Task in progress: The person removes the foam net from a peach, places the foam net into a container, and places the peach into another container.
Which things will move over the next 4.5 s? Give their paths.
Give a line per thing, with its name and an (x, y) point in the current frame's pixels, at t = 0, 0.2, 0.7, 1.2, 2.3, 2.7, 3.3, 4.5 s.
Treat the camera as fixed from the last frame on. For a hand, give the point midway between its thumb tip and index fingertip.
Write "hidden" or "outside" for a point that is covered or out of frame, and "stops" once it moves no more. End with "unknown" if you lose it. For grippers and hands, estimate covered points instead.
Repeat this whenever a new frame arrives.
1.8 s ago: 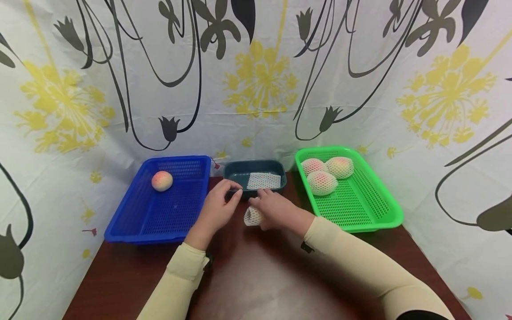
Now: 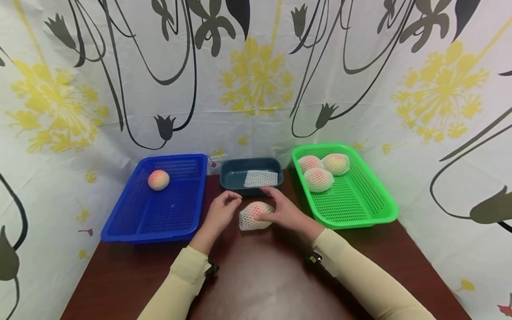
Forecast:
yellow-pink peach: (258, 214) (259, 214) (257, 214) (262, 197) (253, 204) (247, 206) (240, 207) (237, 204)
white foam net: (255, 216) (256, 216) (254, 216) (257, 198) (254, 205) (253, 205) (256, 207) (260, 175)
left hand: (245, 198) (245, 202) (245, 204) (244, 203) (257, 208) (252, 209) (250, 207) (245, 204)
right hand: (263, 202) (262, 208) (260, 213) (263, 196) (257, 204) (259, 204) (265, 208) (275, 174)

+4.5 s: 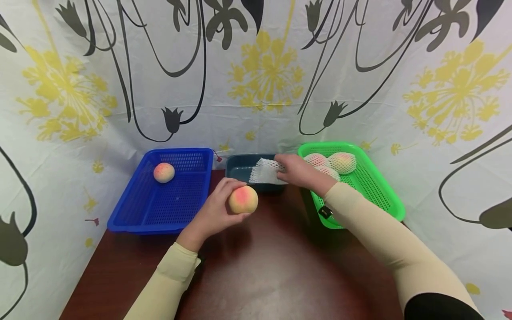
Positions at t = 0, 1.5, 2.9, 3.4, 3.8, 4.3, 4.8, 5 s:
yellow-pink peach: (244, 200) (240, 198) (201, 178) (186, 163) (185, 160) (185, 164) (188, 171) (187, 171)
left hand: (252, 201) (248, 198) (208, 178) (192, 163) (190, 160) (190, 165) stops
right hand: (282, 171) (269, 178) (276, 174) (277, 190) (276, 196) (276, 202) (275, 206) (275, 207)

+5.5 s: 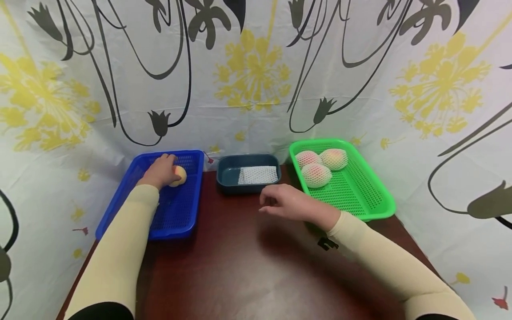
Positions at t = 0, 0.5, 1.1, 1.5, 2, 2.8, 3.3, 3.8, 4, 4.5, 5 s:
yellow-pink peach: (317, 175) (317, 175) (317, 175) (317, 175) (317, 175) (317, 174) (316, 175) (314, 177) (314, 177) (316, 172) (313, 165)
white foam net: (317, 175) (317, 175) (317, 175) (317, 175) (317, 175) (317, 174) (315, 175) (313, 177) (314, 177) (315, 172) (313, 165)
left hand: (182, 168) (206, 170) (245, 198) (260, 197) (316, 206) (340, 206) (339, 209) stops
right hand: (265, 209) (266, 206) (269, 206) (280, 198) (313, 175) (319, 165) (313, 173) (310, 178) (312, 177) (316, 173) (315, 165)

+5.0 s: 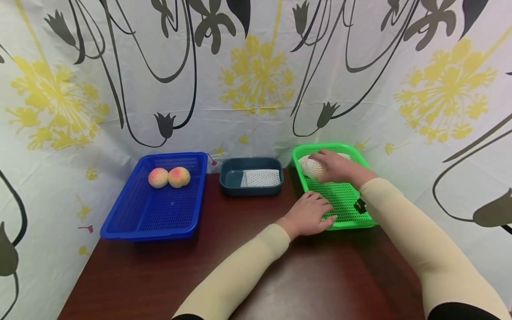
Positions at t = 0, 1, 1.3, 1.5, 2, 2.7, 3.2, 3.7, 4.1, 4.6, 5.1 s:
yellow-pink peach: (315, 168) (271, 189) (257, 197) (255, 199) (249, 221) (248, 223) (255, 221) (253, 221) (254, 218) (257, 205) (258, 208)
white foam net: (314, 168) (270, 189) (256, 197) (254, 199) (247, 221) (246, 223) (254, 221) (252, 221) (253, 218) (255, 205) (254, 208)
left hand: (339, 215) (259, 189) (239, 186) (237, 187) (236, 188) (242, 202) (246, 212) (248, 217) (246, 214) (239, 205) (247, 207)
right hand: (318, 169) (273, 190) (261, 199) (258, 201) (252, 222) (249, 223) (262, 216) (258, 220) (259, 216) (261, 203) (259, 208)

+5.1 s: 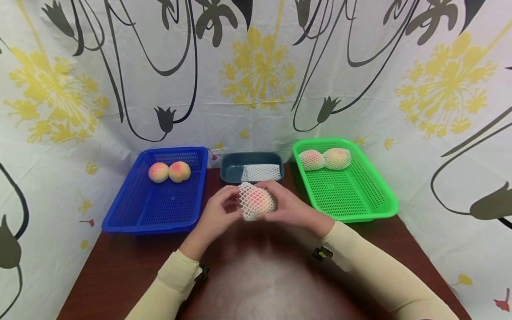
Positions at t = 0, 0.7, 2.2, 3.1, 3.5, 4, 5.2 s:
yellow-pink peach: (260, 202) (252, 204) (237, 204) (231, 201) (232, 200) (232, 197) (214, 188)
white foam net: (256, 202) (252, 203) (261, 201) (245, 163) (238, 154) (231, 162) (233, 174)
left hand: (248, 201) (251, 203) (242, 200) (236, 196) (236, 196) (237, 194) (219, 184)
right hand: (260, 202) (257, 205) (269, 199) (257, 162) (250, 156) (243, 164) (239, 173)

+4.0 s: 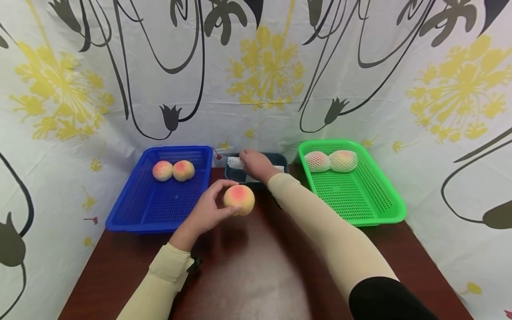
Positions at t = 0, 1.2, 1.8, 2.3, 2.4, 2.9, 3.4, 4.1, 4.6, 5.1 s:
yellow-pink peach: (239, 200) (220, 190) (175, 171) (160, 167) (159, 167) (159, 180) (162, 187) stops
white foam net: (237, 163) (239, 174) (250, 175) stops
left hand: (243, 196) (225, 186) (183, 166) (165, 163) (164, 164) (167, 176) (168, 183) (167, 186) (199, 163) (254, 197)
right hand: (248, 164) (244, 173) (258, 177) (271, 188) (271, 190) (270, 196) (269, 201) (266, 204) (270, 203) (271, 210)

